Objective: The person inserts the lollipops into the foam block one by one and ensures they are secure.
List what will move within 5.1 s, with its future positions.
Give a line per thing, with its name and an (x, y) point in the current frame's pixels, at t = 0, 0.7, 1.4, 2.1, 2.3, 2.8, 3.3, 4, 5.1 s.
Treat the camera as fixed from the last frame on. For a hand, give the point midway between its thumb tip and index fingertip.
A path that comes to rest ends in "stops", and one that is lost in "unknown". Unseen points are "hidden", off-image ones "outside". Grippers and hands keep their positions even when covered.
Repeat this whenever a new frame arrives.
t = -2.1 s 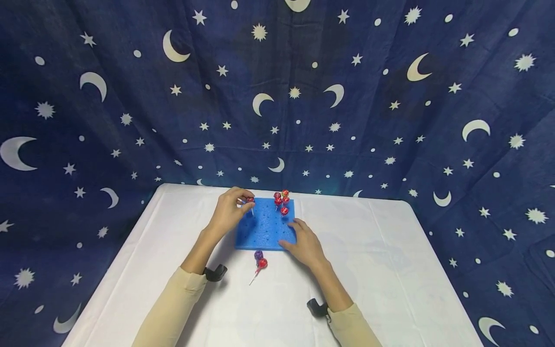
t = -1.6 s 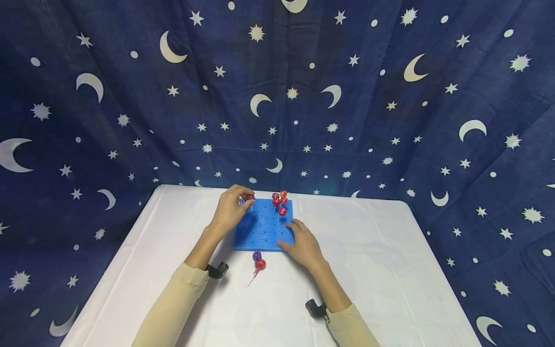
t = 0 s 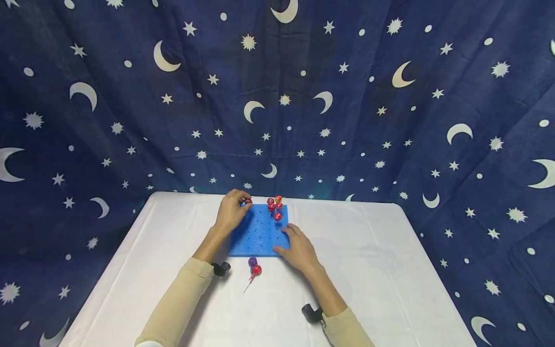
purple lollipop: (252, 261) (252, 261) (252, 261) (252, 261) (252, 261) (252, 261) (252, 261) (252, 256) (249, 246)
left hand: (252, 202) (252, 202) (252, 203) (252, 201) (251, 203) (249, 218) (256, 253) (257, 263) (255, 250)

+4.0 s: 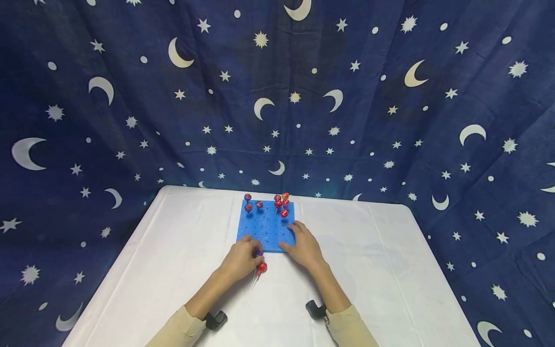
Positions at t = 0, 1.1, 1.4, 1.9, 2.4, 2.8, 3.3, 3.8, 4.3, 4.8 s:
purple lollipop: (258, 252) (255, 241) (254, 233) (253, 223) (252, 215) (253, 209) stops
left hand: (263, 258) (261, 245) (260, 236) (256, 225) (256, 212) (256, 207) (255, 205) (257, 206) stops

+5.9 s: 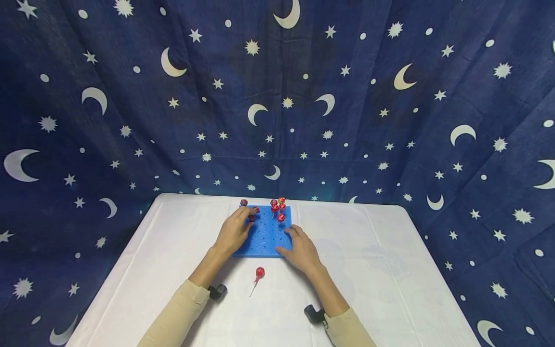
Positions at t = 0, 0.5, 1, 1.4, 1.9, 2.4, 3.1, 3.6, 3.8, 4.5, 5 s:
red lollipop: (260, 273) (260, 273) (260, 273) (260, 273) (260, 273) (261, 268) (261, 266) (261, 261) (261, 253) (260, 234) (259, 224)
left hand: (255, 219) (255, 221) (256, 222) (260, 231) (268, 259) (267, 272) (265, 274) (266, 265) (266, 256) (265, 237) (264, 228)

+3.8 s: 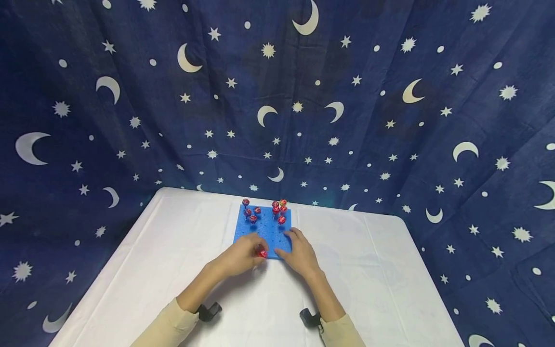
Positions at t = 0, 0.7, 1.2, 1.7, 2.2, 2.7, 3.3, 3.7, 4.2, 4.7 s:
red lollipop: (262, 254) (263, 235) (262, 225) (259, 219) (259, 215) (260, 214) (262, 213) (262, 213) (262, 212) hidden
left hand: (268, 256) (267, 238) (267, 229) (263, 220) (263, 217) stops

